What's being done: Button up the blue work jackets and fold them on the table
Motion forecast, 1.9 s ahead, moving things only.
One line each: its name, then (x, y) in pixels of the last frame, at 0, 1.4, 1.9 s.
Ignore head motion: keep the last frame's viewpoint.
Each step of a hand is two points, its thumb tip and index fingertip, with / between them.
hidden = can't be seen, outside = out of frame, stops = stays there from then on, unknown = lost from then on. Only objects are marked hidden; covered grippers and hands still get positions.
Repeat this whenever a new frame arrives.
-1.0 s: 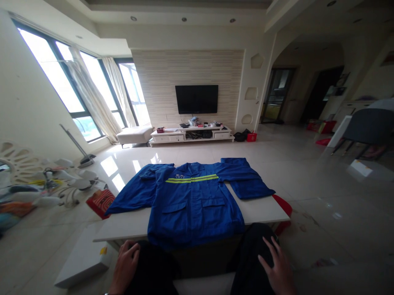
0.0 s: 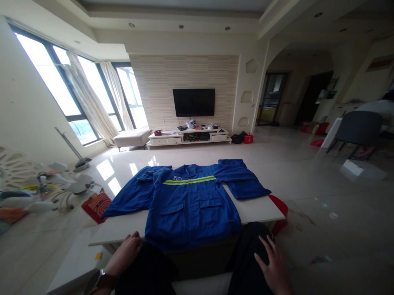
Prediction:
left hand: (138, 248)/(139, 251) (148, 246)/(152, 247) (141, 257)/(147, 255)

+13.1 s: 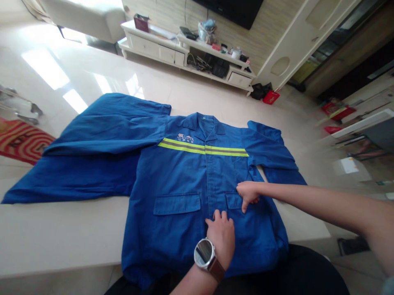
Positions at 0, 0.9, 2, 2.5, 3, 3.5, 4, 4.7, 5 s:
left hand: (229, 226)/(230, 226) (229, 224)/(229, 222) (224, 220)/(226, 217) (211, 221)/(215, 206) (200, 215)/(208, 198) (202, 219)/(208, 203) (221, 284)/(214, 281) (218, 276)/(216, 279) (225, 279)/(216, 283)
right hand: (242, 214)/(251, 204) (242, 214)/(251, 204) (242, 214)/(251, 204) (243, 214)/(251, 203) (242, 213)/(251, 203) (243, 212)/(248, 205) outside (231, 291)/(223, 280) (225, 280)/(218, 272)

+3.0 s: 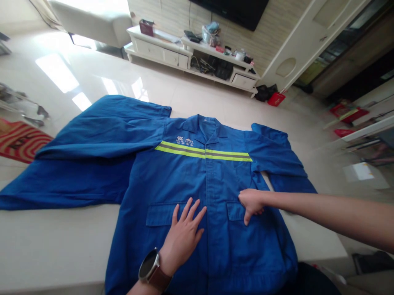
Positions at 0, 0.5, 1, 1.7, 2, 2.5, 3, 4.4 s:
left hand: (198, 226)/(207, 207) (199, 232)/(207, 214) outside outside outside outside outside unknown
right hand: (244, 226)/(255, 215) (246, 224)/(251, 216) outside outside outside outside/(216, 289) outside (223, 252)/(222, 224)

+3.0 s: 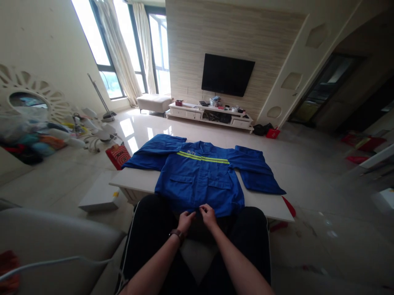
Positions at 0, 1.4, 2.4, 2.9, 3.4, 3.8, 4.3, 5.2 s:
right hand: (200, 207)/(198, 210) (200, 190)/(202, 183) (205, 182)/(201, 182) (202, 185)/(201, 186) (203, 185)/(201, 185) (201, 185)/(203, 185) (203, 185)/(201, 184) (208, 178)/(206, 180)

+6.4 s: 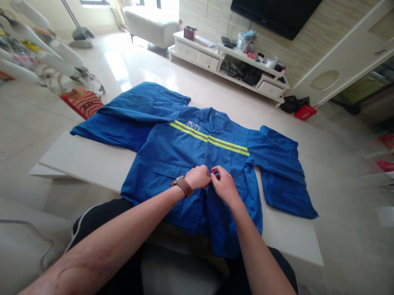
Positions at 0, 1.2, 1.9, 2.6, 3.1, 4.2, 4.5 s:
left hand: (209, 179)/(209, 184) (207, 184)/(210, 188) (207, 180)/(204, 180) (204, 173)/(203, 170) (205, 173)/(206, 172) (204, 177)/(206, 175) (207, 187)/(205, 184)
right hand: (213, 174)/(209, 171) (211, 175)/(205, 177) (216, 176)/(213, 178) (210, 173)/(207, 171) (212, 170)/(207, 170) (214, 169)/(213, 172) (223, 164)/(223, 177)

